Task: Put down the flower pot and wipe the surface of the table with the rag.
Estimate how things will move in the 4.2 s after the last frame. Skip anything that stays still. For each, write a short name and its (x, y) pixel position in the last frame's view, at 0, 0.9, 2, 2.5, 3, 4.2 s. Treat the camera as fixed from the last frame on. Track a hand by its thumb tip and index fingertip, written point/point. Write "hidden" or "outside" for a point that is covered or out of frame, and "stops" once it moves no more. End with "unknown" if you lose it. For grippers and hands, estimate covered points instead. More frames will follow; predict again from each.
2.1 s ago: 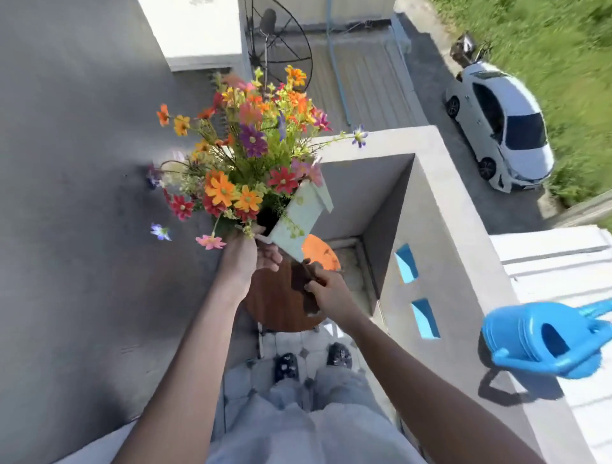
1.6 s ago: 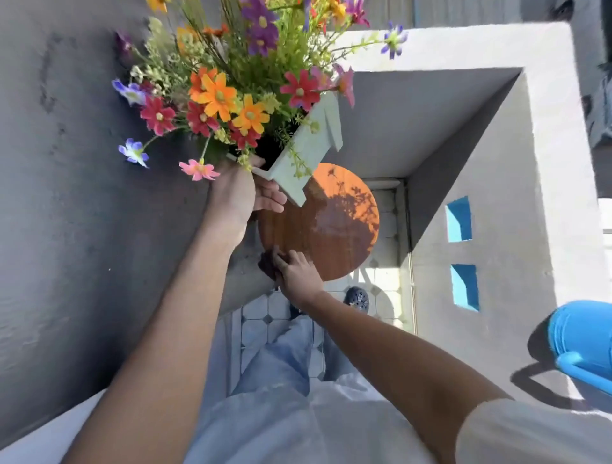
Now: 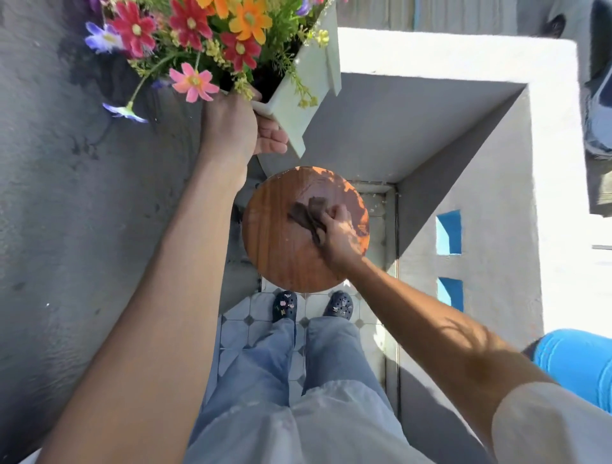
white flower pot with colorful flowers: (249, 53) (241, 43) (263, 69) (288, 87) (289, 79) (265, 76)
brown rag: (310, 216) (254, 218) (334, 193) (306, 271) (310, 250) (282, 245)
left hand: (253, 105)/(276, 107) (251, 86)/(269, 87) (259, 124)/(282, 126) (283, 139)/(306, 147) (288, 136)/(311, 138) (269, 136)/(287, 132)
right hand: (319, 229)/(314, 208) (267, 228)/(260, 213) (344, 208)/(341, 187) (316, 285)/(314, 263) (319, 268)/(318, 247) (285, 261)/(285, 238)

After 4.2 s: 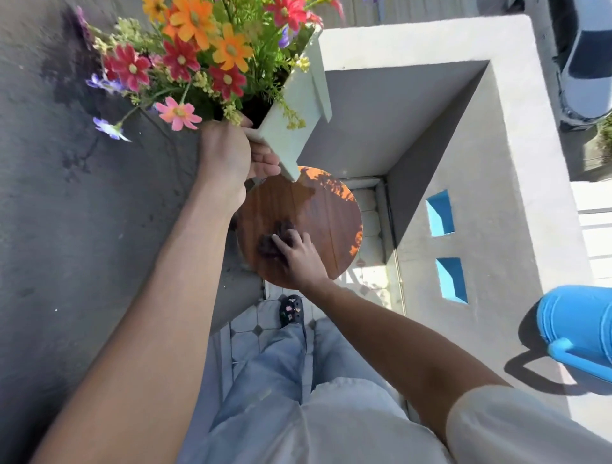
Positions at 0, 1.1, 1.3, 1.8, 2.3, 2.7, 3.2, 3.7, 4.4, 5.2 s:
white flower pot with colorful flowers: (234, 77) (236, 76) (233, 69) (227, 61) (217, 41) (220, 45) (220, 51) (248, 98) (267, 181) (319, 218)
brown rag: (276, 244) (340, 247) (334, 232) (320, 178) (282, 192) (238, 242) (235, 248) (278, 276) (331, 265) (417, 304)
left hand: (246, 133)/(263, 129) (237, 125)/(255, 122) (240, 121)/(258, 119) (227, 104)/(244, 108) (224, 89)/(238, 92) (222, 88)/(238, 94) (222, 102)/(239, 101) (241, 158)/(259, 162) (282, 235)/(301, 246) (344, 254)/(345, 266)
right hand: (282, 259)/(279, 236) (352, 259)/(347, 239) (341, 253)/(338, 228) (334, 198)/(334, 197) (301, 202)/(287, 181) (259, 240)/(233, 234) (253, 245)/(226, 240) (302, 279)/(281, 266) (344, 266)/(342, 251) (428, 307)/(421, 295)

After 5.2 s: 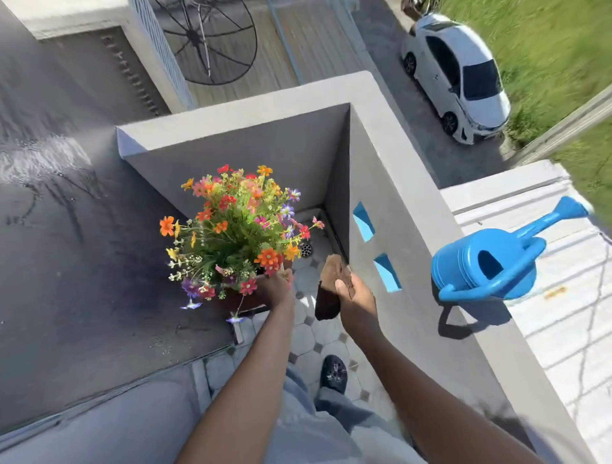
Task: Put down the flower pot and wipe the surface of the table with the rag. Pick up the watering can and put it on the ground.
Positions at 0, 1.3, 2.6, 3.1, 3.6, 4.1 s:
white flower pot with colorful flowers: (244, 239) (306, 274) (306, 274) hidden hidden hidden
brown rag: (331, 285) outside hidden hidden (333, 270) (321, 266)
blue watering can: (486, 266) (492, 264) (323, 286) (327, 276) stops
left hand: (277, 266)/(283, 278) (540, 252)/(552, 264) (319, 278)/(323, 287) (319, 267)/(322, 273) (328, 271)/(328, 273) (317, 276)/(310, 274)
right hand: (338, 284)/(333, 277) outside unknown

